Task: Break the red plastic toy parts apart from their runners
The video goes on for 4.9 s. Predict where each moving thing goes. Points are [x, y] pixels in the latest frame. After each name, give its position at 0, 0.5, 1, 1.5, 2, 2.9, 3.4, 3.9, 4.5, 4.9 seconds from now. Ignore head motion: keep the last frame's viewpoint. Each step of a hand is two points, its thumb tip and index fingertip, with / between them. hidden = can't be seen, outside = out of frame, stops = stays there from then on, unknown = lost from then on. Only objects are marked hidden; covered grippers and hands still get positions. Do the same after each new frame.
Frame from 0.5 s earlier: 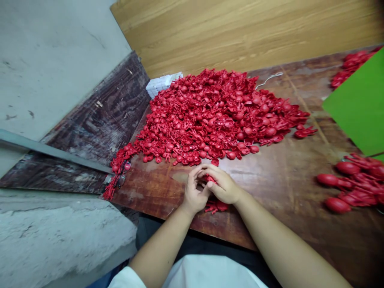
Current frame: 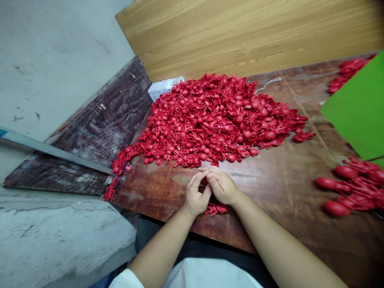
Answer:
left hand: [210, 184]/[209, 173] [207, 183]/[207, 170] [205, 183]/[204, 170] [204, 180]/[200, 169] [205, 181]/[203, 176] [201, 179]/[210, 185] [208, 185]/[210, 196] [198, 188]/[202, 197] [192, 185]/[198, 188] [193, 181]/[198, 187]
right hand: [207, 176]/[198, 176] [211, 172]/[198, 173] [214, 169]/[202, 176] [211, 181]/[207, 169] [207, 182]/[199, 175] [206, 185]/[201, 175] [202, 194]/[199, 183] [203, 192]/[203, 188] [203, 191]/[205, 197] [205, 191]/[211, 196]

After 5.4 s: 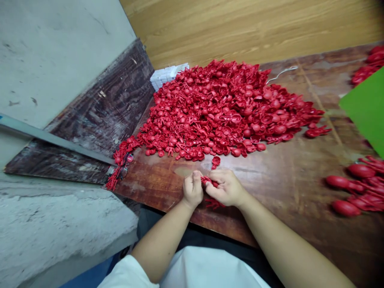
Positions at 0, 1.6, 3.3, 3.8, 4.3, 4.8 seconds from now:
red plastic toy figure: [208, 182] [242, 231] [217, 227] [212, 226] [212, 232] [209, 225]
left hand: [196, 172]/[203, 184] outside/[211, 239] unknown
right hand: [207, 184]/[218, 190] [244, 249]/[235, 249] [217, 235]/[211, 241] [215, 233]/[212, 244] [215, 238]/[222, 255] [219, 235]/[196, 213]

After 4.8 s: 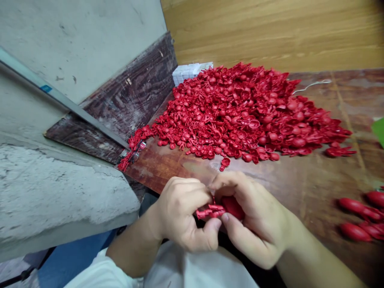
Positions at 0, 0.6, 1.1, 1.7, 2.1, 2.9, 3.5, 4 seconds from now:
red plastic toy figure: [220, 210] [222, 213] [225, 206] [236, 214] [245, 221] [235, 203] [239, 199] [233, 216]
left hand: [217, 221]/[207, 216] [222, 227]/[209, 226] [229, 227]/[215, 233] unknown
right hand: [228, 220]/[213, 196] [222, 216]/[213, 197] [230, 286]/[187, 188] unknown

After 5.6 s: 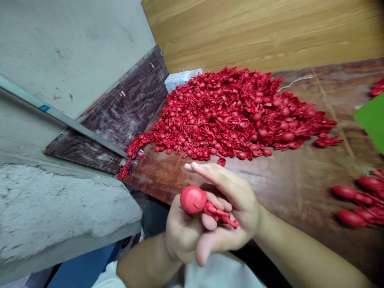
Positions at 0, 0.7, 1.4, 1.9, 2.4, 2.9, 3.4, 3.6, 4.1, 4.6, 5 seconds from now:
red plastic toy figure: [205, 206] [208, 210] [209, 197] [204, 194] [192, 197] [203, 208] [199, 226] [202, 228] [206, 222] [210, 190] [201, 191]
red plastic toy figure: hidden hidden hidden hidden hidden hidden hidden hidden hidden [221, 202] [206, 188]
left hand: [222, 217]/[222, 211] [223, 231]/[228, 228] [223, 206]/[212, 214] [209, 210]/[217, 201] [197, 204]/[190, 186] [210, 227]/[205, 200] [227, 243]/[224, 230] [223, 235]/[222, 228] [223, 232]/[222, 233] [217, 196]/[212, 191] [210, 192]/[200, 186]
right hand: [194, 256]/[197, 166] [193, 253]/[191, 186] [199, 211]/[201, 203] [190, 237]/[192, 178] [207, 203]/[195, 188] [208, 212]/[204, 205] [218, 253]/[196, 219] outside/[181, 188] [205, 275]/[175, 197] [248, 158]/[246, 164] [237, 158]/[237, 161]

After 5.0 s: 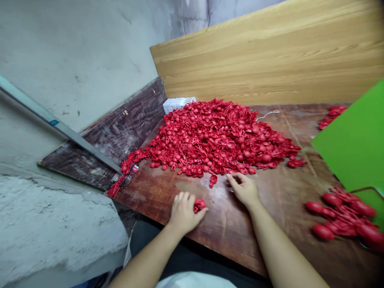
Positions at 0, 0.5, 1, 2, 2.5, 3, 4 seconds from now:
red plastic toy figure: [196, 208] [163, 187] hidden hidden [160, 190] stops
red plastic toy figure: [200, 205] [166, 188] stops
red plastic toy half shell: [213, 181] [214, 179] [214, 178] [227, 180] [219, 186] [223, 187] [223, 184]
red plastic toy figure half: hidden hidden hidden [185, 155] [217, 190] [222, 188] [221, 186]
left hand: [204, 209]/[194, 203] [169, 188]/[162, 180] [173, 170]/[171, 165] [187, 158]/[185, 150] [221, 191]/[216, 184] [221, 189]/[221, 181] [220, 187]/[221, 180]
right hand: [227, 175]/[227, 178] [213, 183]/[211, 177] [214, 182]/[213, 179] [224, 181]/[225, 180] [222, 185]/[220, 180] stops

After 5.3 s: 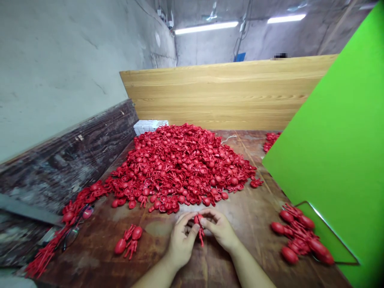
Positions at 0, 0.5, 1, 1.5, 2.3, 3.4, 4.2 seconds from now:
red plastic toy half shell: [200, 222] [200, 225] [200, 227] [200, 230] [199, 234] [198, 234] [195, 221]
red plastic toy figure half: [198, 223] [199, 224] [198, 226] [198, 230] [197, 234] [196, 234] [194, 222]
left hand: [197, 224]/[198, 214] [197, 225]/[198, 214] [204, 234]/[193, 221] [203, 233]/[191, 236] [200, 234]/[194, 247] [200, 234]/[193, 242] [198, 227]/[192, 219]
right hand: [201, 220]/[199, 215] [200, 223]/[202, 216] [202, 221]/[196, 223] [205, 248]/[192, 225] [202, 245]/[197, 234] [202, 240]/[199, 228] [202, 226]/[199, 218]

